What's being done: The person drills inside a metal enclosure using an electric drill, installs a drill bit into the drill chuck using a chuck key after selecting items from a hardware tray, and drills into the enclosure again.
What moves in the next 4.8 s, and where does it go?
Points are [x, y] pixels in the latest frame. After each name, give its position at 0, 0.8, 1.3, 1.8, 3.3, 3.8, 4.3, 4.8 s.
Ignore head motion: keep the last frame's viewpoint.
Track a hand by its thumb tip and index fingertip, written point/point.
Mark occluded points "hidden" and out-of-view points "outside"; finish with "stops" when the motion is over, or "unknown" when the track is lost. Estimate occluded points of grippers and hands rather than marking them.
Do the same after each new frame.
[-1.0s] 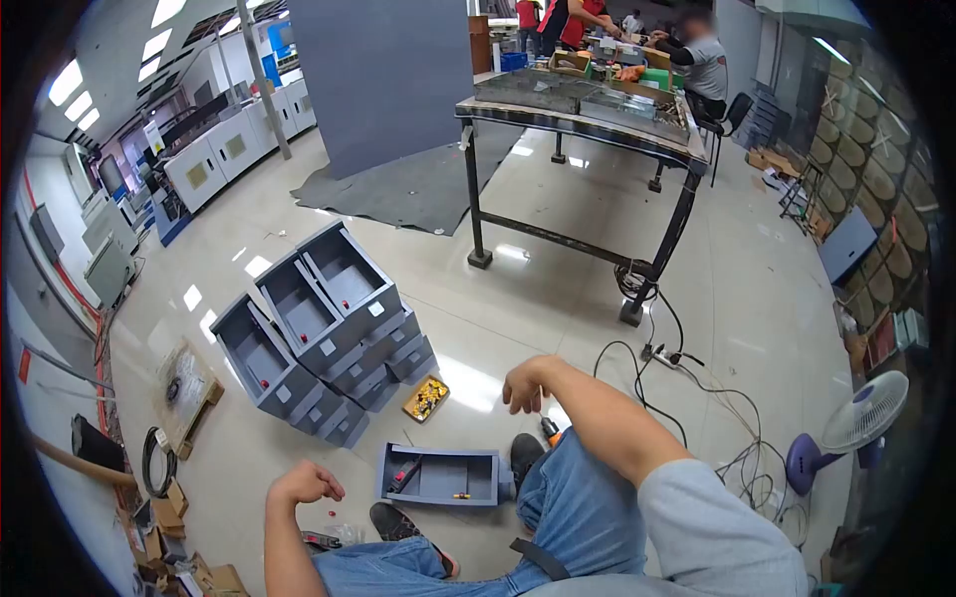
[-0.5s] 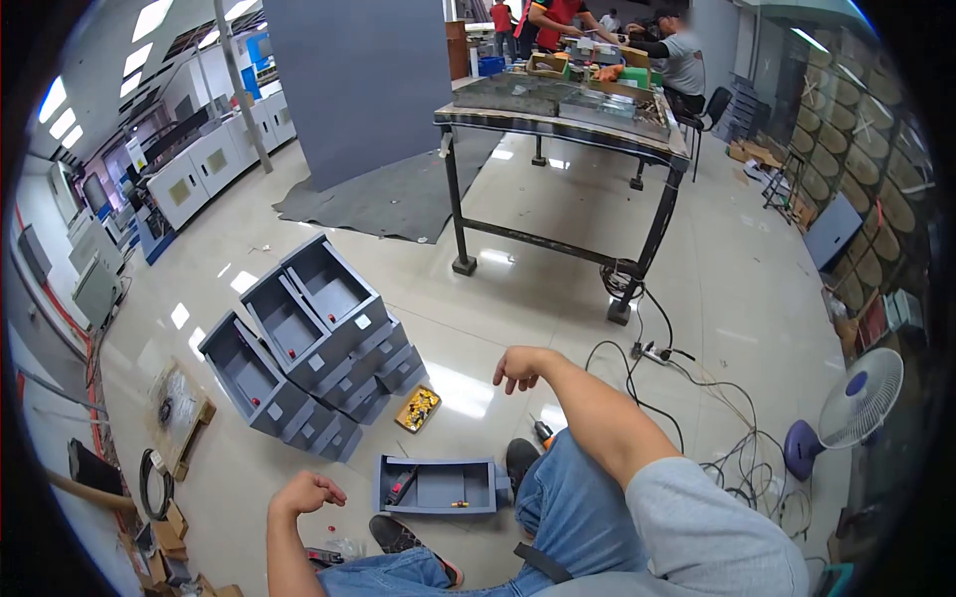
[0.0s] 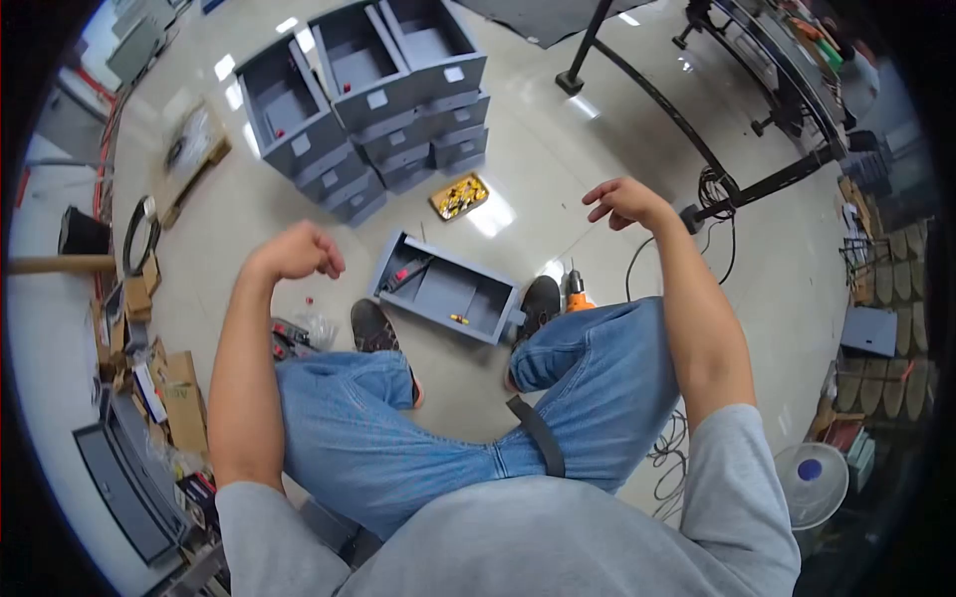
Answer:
open gray metal enclosure: [447, 288] [447, 288] [447, 288] [447, 288] [391, 280] [367, 267] [365, 264] [356, 268]
left hand: [325, 263]/[336, 270] [328, 265]/[339, 270] [327, 265]/[337, 271] [327, 266]/[337, 271] [423, 328]/[410, 316] [403, 318]/[388, 291] [362, 285]/[350, 269] [308, 382]/[267, 346]
right hand: [607, 206]/[585, 202] [602, 204]/[583, 201] [604, 201]/[581, 201] [600, 201]/[579, 200] [631, 372]/[635, 364] [606, 448]/[641, 398] [602, 451]/[567, 461] [630, 304]/[670, 228]

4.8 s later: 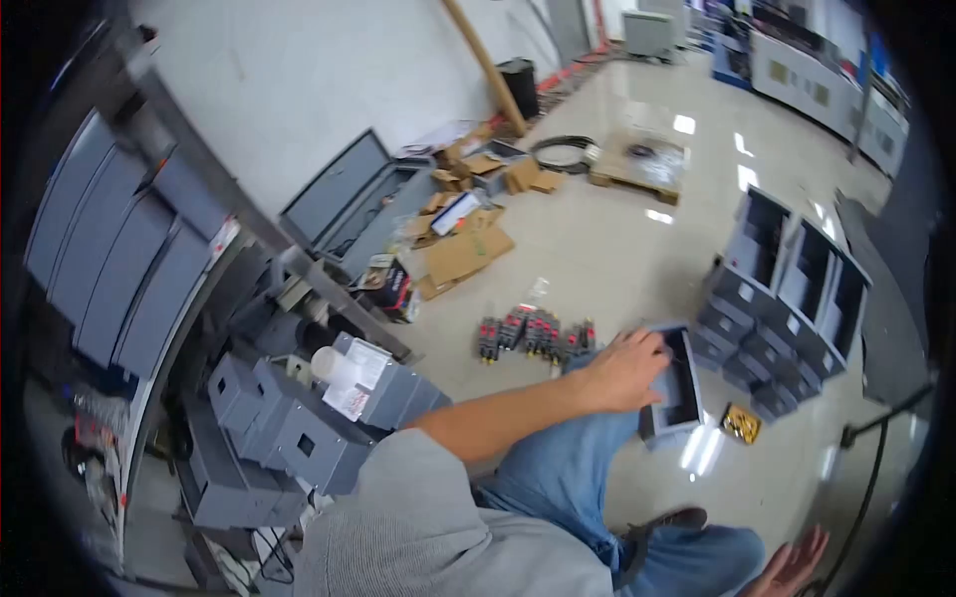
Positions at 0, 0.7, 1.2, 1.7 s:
left hand: [658, 402]/[667, 361] [642, 369]/[621, 338] unknown
right hand: [790, 543]/[825, 534] [690, 456]/[694, 440] unknown

